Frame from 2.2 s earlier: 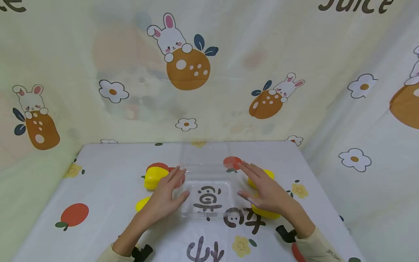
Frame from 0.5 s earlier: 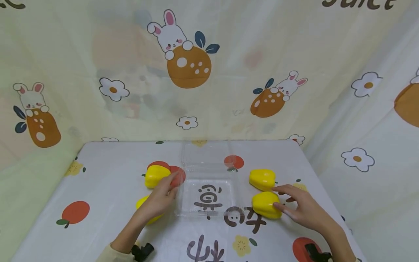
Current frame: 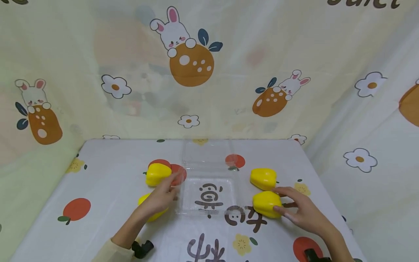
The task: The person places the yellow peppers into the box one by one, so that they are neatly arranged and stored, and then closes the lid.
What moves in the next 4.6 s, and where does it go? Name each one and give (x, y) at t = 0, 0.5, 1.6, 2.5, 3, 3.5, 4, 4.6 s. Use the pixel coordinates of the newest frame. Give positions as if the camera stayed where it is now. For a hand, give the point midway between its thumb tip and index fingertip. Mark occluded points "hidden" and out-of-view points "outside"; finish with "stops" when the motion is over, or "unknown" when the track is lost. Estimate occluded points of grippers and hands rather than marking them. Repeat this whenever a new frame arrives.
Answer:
yellow bell pepper: (267, 204) (268, 204) (269, 204) (268, 203) (267, 199) (262, 196) (256, 194) (246, 193)
right hand: (276, 197) (276, 198) (276, 200) (276, 198) (275, 195) (271, 192) (265, 190) (256, 190)

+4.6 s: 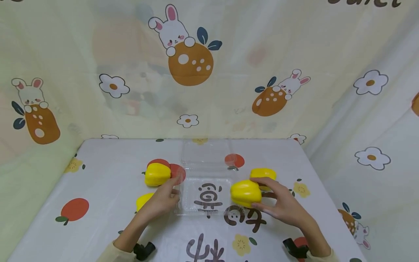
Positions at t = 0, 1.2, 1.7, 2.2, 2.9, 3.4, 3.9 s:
yellow bell pepper: (245, 194) (232, 194) (228, 196) (225, 197) stops
right hand: (256, 190) (242, 191) (238, 193) (236, 195) stops

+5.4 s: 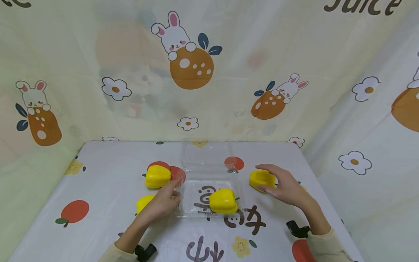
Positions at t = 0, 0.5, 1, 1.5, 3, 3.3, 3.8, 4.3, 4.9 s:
yellow bell pepper: (262, 180) (262, 180) (263, 181) (262, 181) (262, 181) (262, 180) (261, 178) (257, 175) (251, 176)
right hand: (262, 177) (273, 174) (272, 177) (272, 177) (273, 177) (273, 177) (272, 174) (269, 173) (263, 173)

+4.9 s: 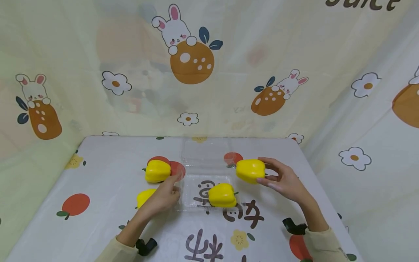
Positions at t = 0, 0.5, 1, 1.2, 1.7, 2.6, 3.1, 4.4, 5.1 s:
yellow bell pepper: (251, 171) (246, 171) (238, 172) (236, 171) (230, 171) (224, 172) (222, 172) stops
right hand: (262, 169) (257, 169) (250, 169) (248, 170) (242, 169) (235, 169) (233, 170) stops

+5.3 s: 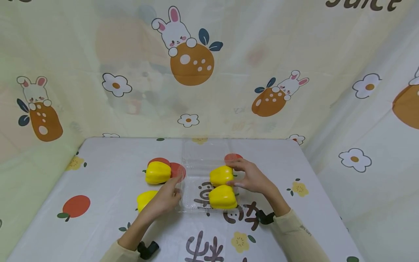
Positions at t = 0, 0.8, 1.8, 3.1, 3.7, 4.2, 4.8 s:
right hand: (232, 172) (232, 172) (242, 174) (242, 180) stops

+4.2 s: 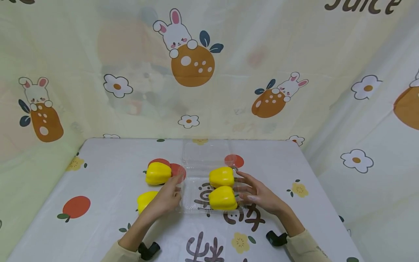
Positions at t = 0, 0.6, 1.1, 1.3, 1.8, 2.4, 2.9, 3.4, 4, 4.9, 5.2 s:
yellow bell pepper: (146, 201) (146, 201) (146, 201) (146, 201) (146, 201) (146, 201) (151, 205) (151, 205) (152, 203) (156, 196) (163, 196)
left hand: (190, 183) (187, 179) (179, 179) (173, 181) (163, 191) (160, 197) (158, 198) (159, 199) (158, 196) (161, 190) (166, 189)

